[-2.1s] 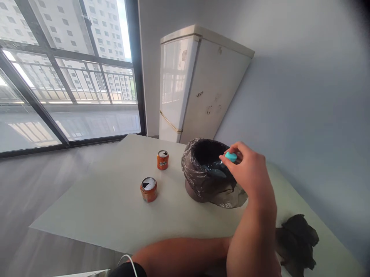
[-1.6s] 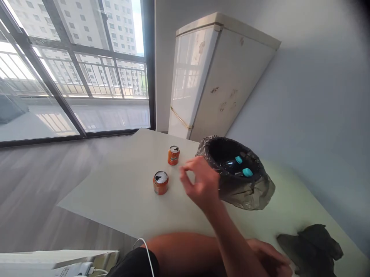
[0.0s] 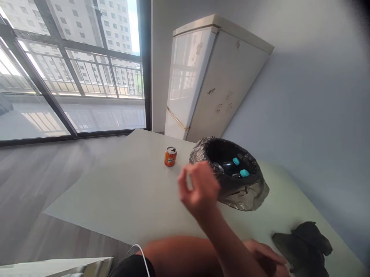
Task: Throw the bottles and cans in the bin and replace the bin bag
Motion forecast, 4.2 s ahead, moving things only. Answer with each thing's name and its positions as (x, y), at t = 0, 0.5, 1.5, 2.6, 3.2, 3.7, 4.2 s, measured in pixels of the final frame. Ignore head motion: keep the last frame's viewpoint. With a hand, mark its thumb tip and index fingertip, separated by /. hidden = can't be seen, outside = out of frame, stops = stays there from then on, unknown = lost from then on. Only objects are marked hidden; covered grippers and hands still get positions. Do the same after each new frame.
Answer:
orange soda can: (171, 157) (170, 157) (166, 162) (272, 147) (240, 158) stops
used black bin bag: (232, 175) (232, 175) (232, 175) (232, 175) (232, 175) (231, 174) (244, 158)
left hand: (280, 264)/(275, 276) (267, 235)/(250, 237) (266, 235)/(250, 235) outside/(247, 273) (199, 143)/(193, 153) (207, 142)/(203, 146) (196, 126)/(188, 124)
right hand: (188, 170)/(185, 171) (171, 163)/(172, 151) (170, 165)/(166, 165) (291, 155)/(287, 156) (262, 166)/(257, 169) (264, 185)/(262, 182) (294, 165)/(299, 173)

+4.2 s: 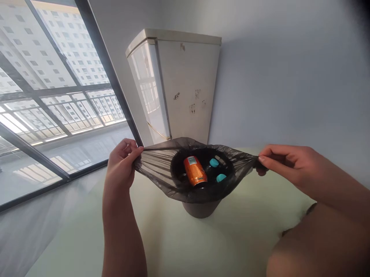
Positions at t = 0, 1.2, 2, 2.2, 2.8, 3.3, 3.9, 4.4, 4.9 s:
used black bin bag: (199, 172) (198, 176) (199, 178) (196, 181) (195, 182) (195, 178) (190, 180) (193, 179) (199, 180)
left hand: (145, 149)/(136, 150) (139, 141)/(144, 140) (157, 172)/(160, 156) (154, 157)/(160, 155) (138, 140)/(136, 148) (134, 136)/(139, 144) (158, 143)/(159, 141) (187, 156)/(186, 155) (196, 174)/(207, 175)
right hand: (260, 159)/(270, 167) (227, 138)/(230, 146) unknown

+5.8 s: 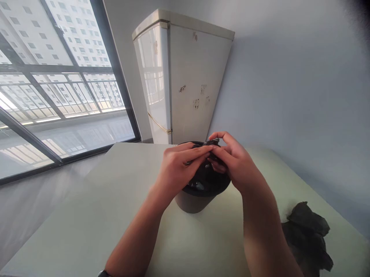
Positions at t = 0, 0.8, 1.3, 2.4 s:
left hand: (204, 153)/(212, 147) (199, 147)/(202, 152) (172, 146)/(174, 146) (203, 152)/(203, 143)
right hand: (210, 145)/(210, 143) (208, 158)/(211, 165) (227, 169)/(239, 179) (207, 158)/(207, 164)

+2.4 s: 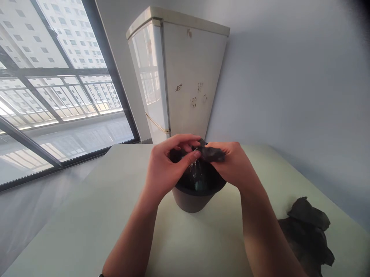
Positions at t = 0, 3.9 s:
used black bin bag: (200, 166) (274, 211)
fresh black bin bag: (306, 233) outside
left hand: (198, 151)/(198, 141) (215, 174)/(213, 152)
right hand: (203, 156)/(203, 162) (353, 198)/(360, 203)

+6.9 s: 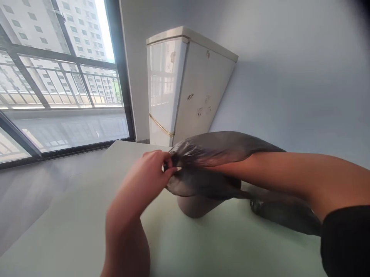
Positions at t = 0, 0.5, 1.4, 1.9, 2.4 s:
fresh black bin bag: (214, 160) (210, 166) (215, 180) (210, 192) (213, 187)
left hand: (171, 169)/(171, 174) (158, 174)/(171, 162) (176, 187)/(179, 183) (184, 181)/(184, 180) (181, 171)/(181, 164)

